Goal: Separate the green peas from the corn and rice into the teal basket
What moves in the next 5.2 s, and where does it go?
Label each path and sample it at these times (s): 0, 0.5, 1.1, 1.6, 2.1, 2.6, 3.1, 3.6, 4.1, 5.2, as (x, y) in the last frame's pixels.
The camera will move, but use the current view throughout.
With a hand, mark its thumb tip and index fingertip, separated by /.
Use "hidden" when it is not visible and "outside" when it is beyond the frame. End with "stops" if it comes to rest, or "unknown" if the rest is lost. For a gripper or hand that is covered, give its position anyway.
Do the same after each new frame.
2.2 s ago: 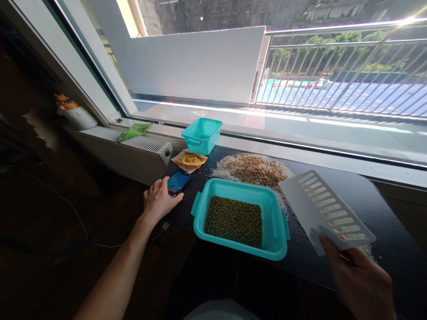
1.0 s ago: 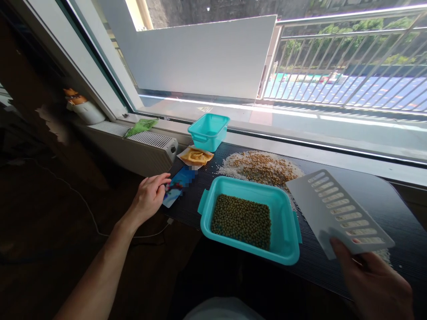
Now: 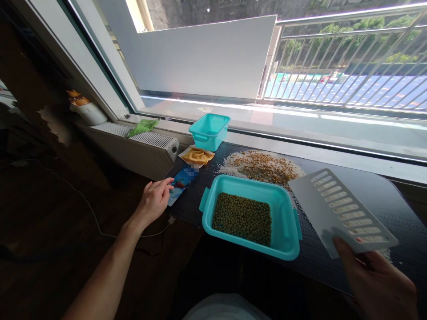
teal basket with green peas: (250, 216) (250, 216) (250, 216) (249, 210) (243, 304) (227, 303) (224, 291) (225, 279) (221, 271) (188, 249)
white slotted plastic scraper: (341, 213) (344, 215) (348, 216) (351, 220) (318, 205) (306, 198) (304, 197) (306, 209) (273, 211) (221, 204)
left hand: (168, 189)/(175, 181) (170, 194)/(178, 185) (218, 238)/(226, 217) (228, 231)/(222, 237) (182, 314)/outside outside (196, 305)/(192, 317) (203, 291)/(198, 299) (200, 279)/(195, 289) (172, 264)/(167, 273)
right hand: (334, 239)/(336, 242) (337, 242)/(338, 241) (343, 244)/(344, 246) (348, 251)/(345, 245) (332, 230)/(321, 225) (321, 221)/(313, 218) (321, 220)/(312, 216) (321, 234)/(312, 226) (292, 235)/(282, 226) (240, 203)/(232, 203)

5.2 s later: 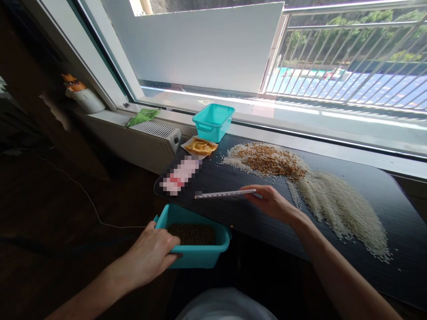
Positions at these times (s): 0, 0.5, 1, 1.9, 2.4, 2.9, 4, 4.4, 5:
teal basket with green peas: (193, 236) (213, 251) (231, 262) (234, 263) (235, 263) (235, 263) (240, 265) (237, 263) (225, 253)
white slotted plastic scraper: (225, 194) (264, 244) (329, 192) (314, 194) (314, 198) (310, 201) (324, 230) (311, 226) (250, 208)
left hand: (178, 250)/(172, 258) (196, 263)/(190, 272) (210, 269)/(207, 281) (214, 267)/(210, 278) (218, 266)/(211, 277) (218, 265)/(212, 275) (224, 266)/(216, 276) (220, 265)/(212, 273) (207, 257)/(201, 262)
right hand: (244, 193)/(236, 193) (290, 257)/(277, 248) (343, 214)/(335, 209) (328, 216)/(318, 212) (329, 221)/(318, 215) (325, 224)/(315, 217) (339, 263)/(329, 253) (326, 259)/(315, 249) (268, 223)/(258, 218)

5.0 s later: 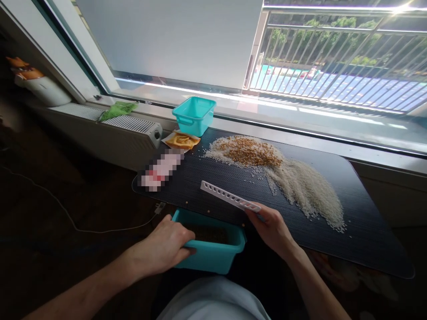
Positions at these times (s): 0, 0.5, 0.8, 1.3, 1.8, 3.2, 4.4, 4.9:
teal basket with green peas: (207, 242) (198, 244) (222, 252) (222, 255) (219, 253) (212, 250) (217, 250) (219, 250)
white slotted plastic scraper: (230, 197) (204, 205) (264, 213) (265, 181) (278, 170) (246, 185) (271, 183) (276, 196)
left hand: (189, 247)/(183, 253) (180, 251)/(173, 260) (200, 261)/(193, 266) (201, 261)/(192, 270) (199, 258)/(191, 269) (193, 257)/(185, 265) (199, 255)/(192, 263) (200, 253)/(192, 261)
right hand: (246, 209)/(238, 205) (229, 203)/(220, 204) (280, 227)/(270, 222) (276, 201)/(269, 199) (288, 187)/(282, 187) (263, 203)/(255, 202) (284, 201)/(277, 198) (291, 214)/(282, 209)

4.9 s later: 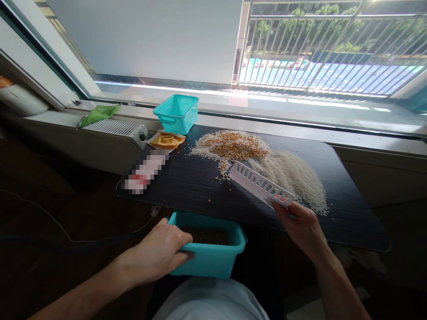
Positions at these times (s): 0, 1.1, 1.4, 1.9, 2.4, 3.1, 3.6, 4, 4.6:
teal basket with green peas: (207, 244) (206, 244) (206, 243) (205, 243) (202, 242) (179, 237) (199, 242) stops
white slotted plastic scraper: (261, 186) (256, 178) (258, 187) (243, 185) (243, 216) (179, 211) (255, 169) (244, 169) (241, 170)
left hand: (187, 249)/(180, 258) (189, 248)/(181, 257) (189, 248)/(180, 258) (187, 249)/(180, 257) (185, 247)/(176, 256) (164, 246)/(155, 256) (182, 246)/(174, 257) (184, 247)/(176, 256) (184, 244)/(177, 254)
right hand: (275, 202)/(267, 199) (266, 197)/(261, 193) (269, 205)/(264, 201) (259, 200)/(252, 199) (261, 227)/(253, 228) (205, 207)/(196, 212) (266, 186)/(261, 184) (257, 184)/(251, 181) (255, 185)/(249, 185)

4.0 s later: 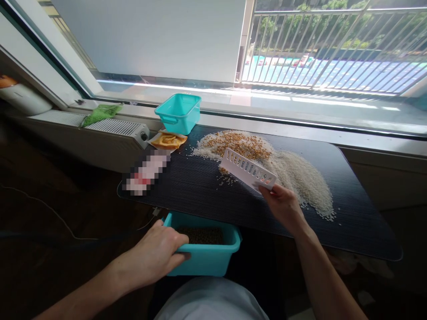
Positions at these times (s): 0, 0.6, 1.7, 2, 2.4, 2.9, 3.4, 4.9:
teal basket with green peas: (202, 244) (200, 243) (194, 240) (188, 238) (168, 232) (182, 240) (200, 244) (189, 238)
white slotted plastic scraper: (247, 171) (244, 172) (220, 192) (224, 186) (183, 192) (238, 184) (252, 181) (212, 188)
left hand: (184, 250)/(177, 260) (185, 247)/(177, 257) (178, 246)/(172, 254) (172, 245)/(166, 253) (155, 240)/(149, 249) (164, 254)/(159, 261) (184, 250)/(177, 258) (174, 242)/(167, 251)
right hand: (260, 186)/(254, 183) (258, 188)/(251, 187) (236, 206)/(230, 207) (237, 203)/(232, 203) (201, 201)/(194, 204) (250, 203)/(243, 197) (264, 199)/(258, 193) (228, 202)/(222, 206)

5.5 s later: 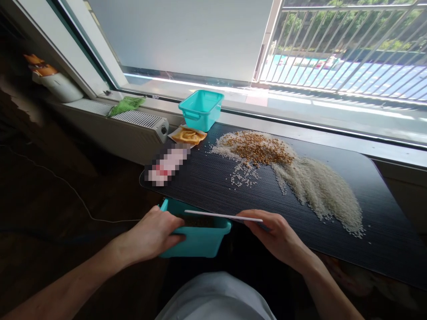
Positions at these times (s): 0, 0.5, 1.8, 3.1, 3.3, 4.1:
teal basket with green peas: (195, 230) (222, 246) (223, 245) (234, 254) (219, 243) (212, 238)
white slotted plastic scraper: (223, 216) (292, 176) (259, 183) (282, 185) (253, 180) (255, 175)
left hand: (181, 234)/(174, 241) (207, 244)/(198, 252) (209, 244)/(201, 250) (217, 252)/(208, 257) (206, 244)/(197, 250) (199, 239)/(191, 247)
right hand: (247, 219)/(237, 219) (300, 196)/(295, 193) (279, 194)/(270, 190) (296, 208)/(287, 202) (273, 198)/(264, 195) (272, 188)/(264, 189)

